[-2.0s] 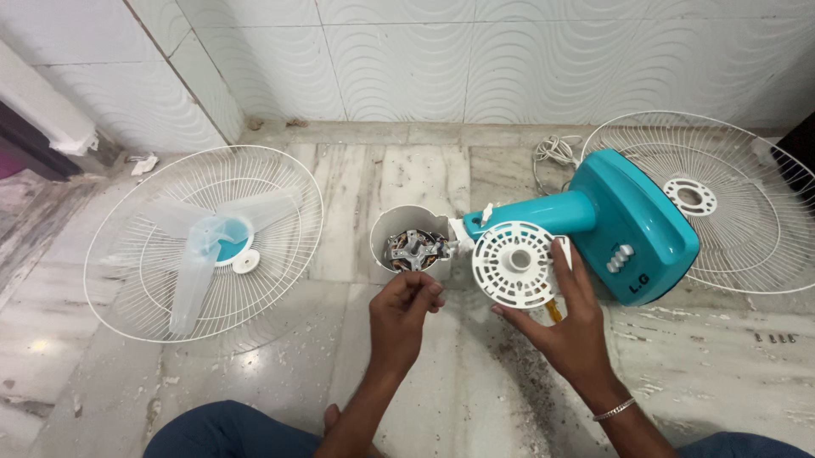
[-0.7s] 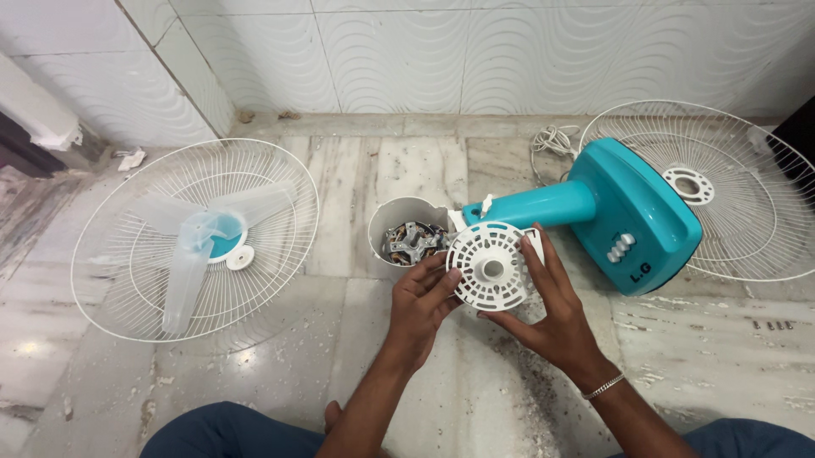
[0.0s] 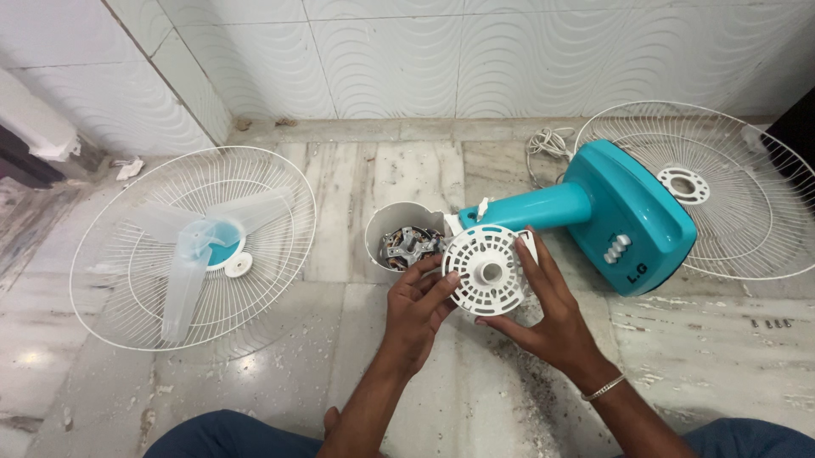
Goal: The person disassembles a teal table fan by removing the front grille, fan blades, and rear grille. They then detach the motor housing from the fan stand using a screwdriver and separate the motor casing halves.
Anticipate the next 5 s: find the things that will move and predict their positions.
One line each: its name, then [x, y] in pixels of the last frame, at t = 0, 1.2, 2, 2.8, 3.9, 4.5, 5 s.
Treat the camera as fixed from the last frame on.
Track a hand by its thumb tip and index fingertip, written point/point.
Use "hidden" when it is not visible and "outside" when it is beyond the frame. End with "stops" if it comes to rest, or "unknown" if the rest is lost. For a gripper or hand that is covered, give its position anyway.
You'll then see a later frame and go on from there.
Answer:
white round slotted motor cover: [488, 270] [492, 263] [652, 177] [788, 228] [745, 224] [738, 227] [738, 227]
white cylindrical motor housing: [405, 238] [405, 238] [421, 236] [402, 237] [385, 241] [393, 241] [385, 238]
left hand: [450, 277]/[448, 259] [462, 276]/[451, 243] [436, 242]/[415, 205] [433, 264]/[411, 221] [418, 269]/[397, 230] [414, 280]/[398, 229] [416, 279]/[344, 204]
right hand: [481, 327]/[514, 239] [548, 268]/[552, 241] [714, 215]/[716, 196] [812, 266]/[812, 265] [758, 247]/[759, 260] [722, 230]/[747, 209] [663, 231]/[680, 200]

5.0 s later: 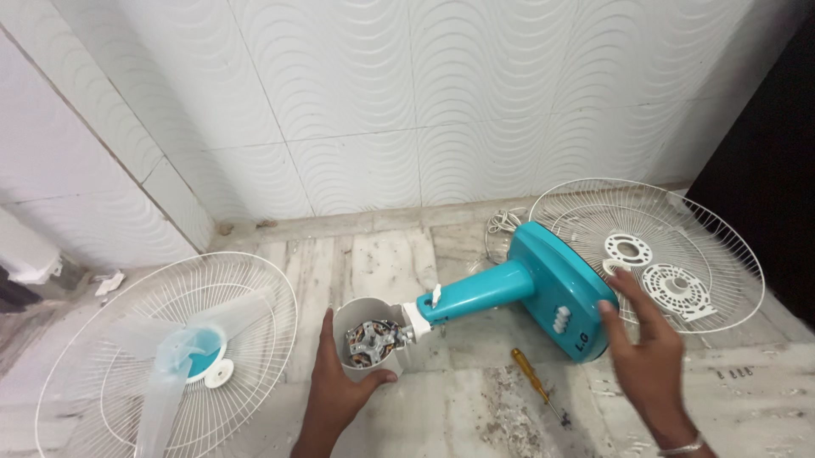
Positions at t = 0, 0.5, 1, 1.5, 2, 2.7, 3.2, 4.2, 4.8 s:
white cylindrical motor housing: [367, 337] [369, 338] [371, 341] [375, 345] [371, 348] [375, 347] [374, 348] [387, 355] [387, 333]
yellow-handled screwdriver: [532, 378] [532, 378] [532, 378] [529, 372] [547, 390] [489, 364] [495, 373] [531, 404] [531, 404]
left hand: [397, 376]/[326, 310] [396, 372]/[331, 314] [399, 382]/[334, 319] [396, 395]/[344, 324] [394, 387]/[343, 323] [396, 390]/[346, 317] [395, 391]/[347, 319] [406, 400]/[361, 328] [414, 421]/[366, 331]
right hand: [601, 308]/[608, 280] [528, 355]/[523, 322] [541, 358]/[537, 337] [535, 393]/[538, 375] [562, 413]/[564, 397] [525, 375]/[526, 365] [512, 396]/[522, 388] [579, 326]/[619, 281] [578, 330]/[615, 286]

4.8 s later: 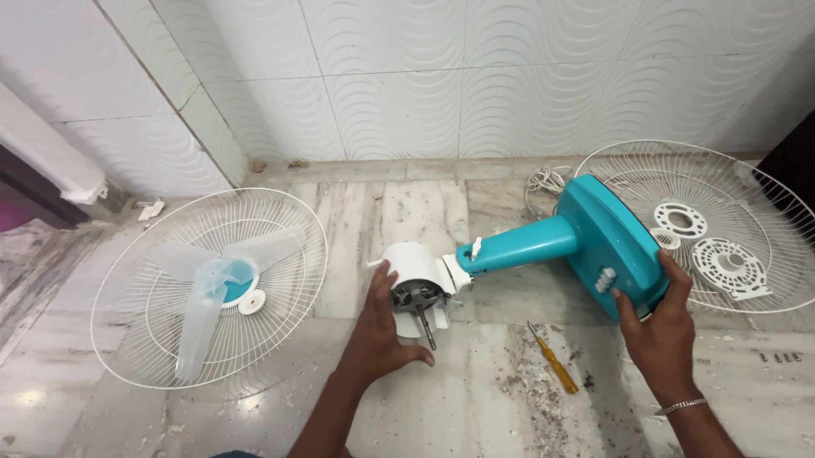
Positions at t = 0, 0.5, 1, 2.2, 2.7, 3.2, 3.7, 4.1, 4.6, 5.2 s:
left hand: [434, 363]/[394, 273] [434, 363]/[406, 275] [392, 288]/[383, 273] [404, 304]/[382, 281] [406, 305]/[382, 283] [382, 290]/[362, 276] [364, 276]/[368, 301] [361, 276]/[369, 292] [361, 284]/[364, 291] [354, 290]/[368, 292]
right hand: [616, 293]/[667, 252] [615, 295]/[661, 254] [614, 296]/[663, 256] [613, 298]/[662, 261] [611, 298]/[658, 263] [614, 291]/[656, 253] [533, 296]/[542, 270] [510, 290]/[505, 283] [480, 308]/[478, 317] [424, 344]/[430, 340]

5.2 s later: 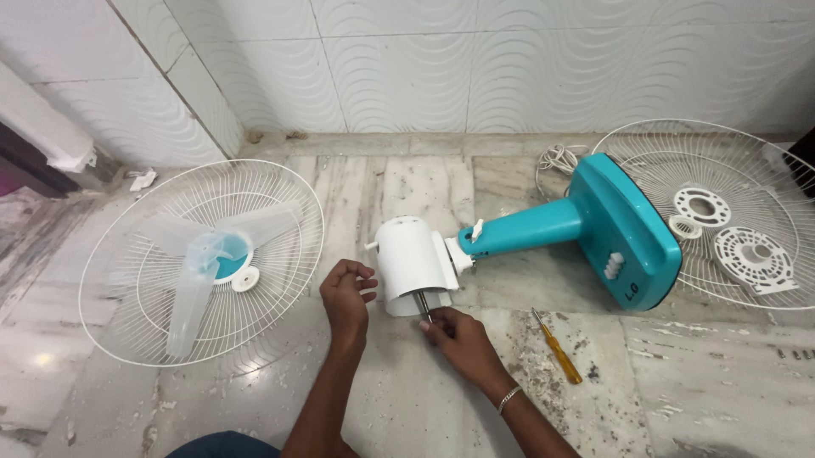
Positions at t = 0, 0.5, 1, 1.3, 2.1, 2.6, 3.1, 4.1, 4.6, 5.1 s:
left hand: [352, 268]/[367, 271] [417, 266]/[405, 263] [418, 268]/[403, 271] [416, 267]/[407, 269] [412, 273]/[393, 276] [417, 272]/[388, 275] [417, 273]/[385, 274] [416, 273]/[385, 276] [420, 277]/[416, 285] [420, 266]/[407, 275]
right hand: [424, 326]/[430, 321] [423, 310]/[416, 318] [429, 318]/[417, 321] [426, 317]/[415, 319] [433, 315]/[417, 315] [430, 311]/[417, 318] [445, 311]/[436, 306] [437, 313]/[423, 313] [430, 302]/[418, 315] [439, 303]/[434, 316]

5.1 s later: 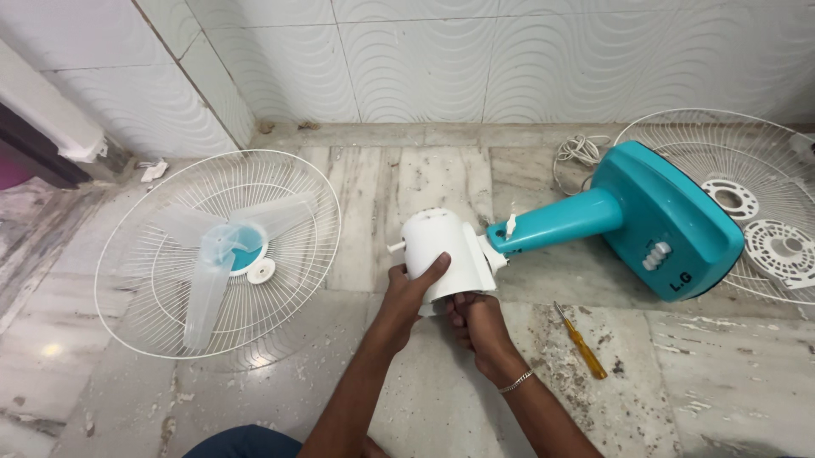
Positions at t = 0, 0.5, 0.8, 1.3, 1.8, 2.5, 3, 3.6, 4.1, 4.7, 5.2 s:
teal fan stand with motor: [610, 212] [614, 214] [612, 214] [607, 216] [608, 215] [608, 212] [606, 216] [606, 222] [605, 219] [608, 222] [610, 231]
white cylindrical motor housing: [444, 253] [432, 248] [431, 252] [429, 254] [428, 254] [426, 250] [428, 253] [427, 251] stops
left hand: [443, 258]/[426, 267] [436, 255]/[440, 256] [436, 259]/[439, 260] [442, 264]/[424, 253] [437, 264]/[397, 276] [444, 270]/[382, 246] [453, 279]/[387, 247] [446, 278]/[400, 245] [442, 272]/[384, 256] [440, 267]/[418, 257] [440, 272]/[410, 246]
right hand: [460, 296]/[455, 310] [461, 293]/[456, 307] [459, 297]/[454, 309] [459, 304]/[453, 313] [459, 301]/[448, 313] [494, 294]/[508, 299] [511, 253]/[501, 261] [483, 265]/[501, 251] [483, 264]/[474, 272] [480, 265]/[474, 276] [478, 265]/[474, 282]

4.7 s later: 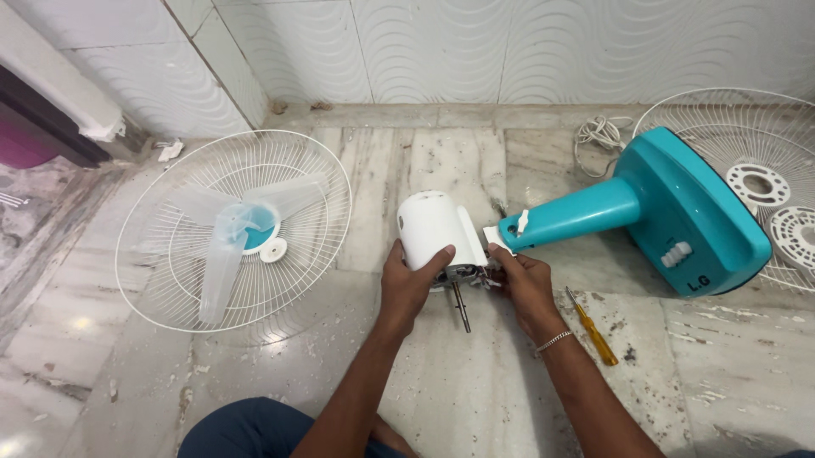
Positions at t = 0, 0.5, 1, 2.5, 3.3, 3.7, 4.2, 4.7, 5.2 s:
white cylindrical motor housing: [438, 232] [437, 228] [436, 230] [417, 217] [406, 212] [401, 208] [394, 208] [375, 195] [384, 191]
left hand: [450, 249]/[429, 239] [450, 255]/[421, 228] [440, 245]/[421, 239] [436, 235]/[381, 222] [415, 227]/[370, 220] [408, 226]/[362, 223] [396, 221]/[365, 225] [381, 213]/[349, 216] [393, 215]/[352, 214]
right hand: [492, 248]/[486, 259] [491, 248]/[486, 265] [489, 250]/[489, 271] [486, 257]/[482, 264] [492, 258]/[489, 266] [494, 262]/[491, 273] [464, 318]/[496, 337] [456, 324]/[467, 338] [455, 323]/[464, 336]

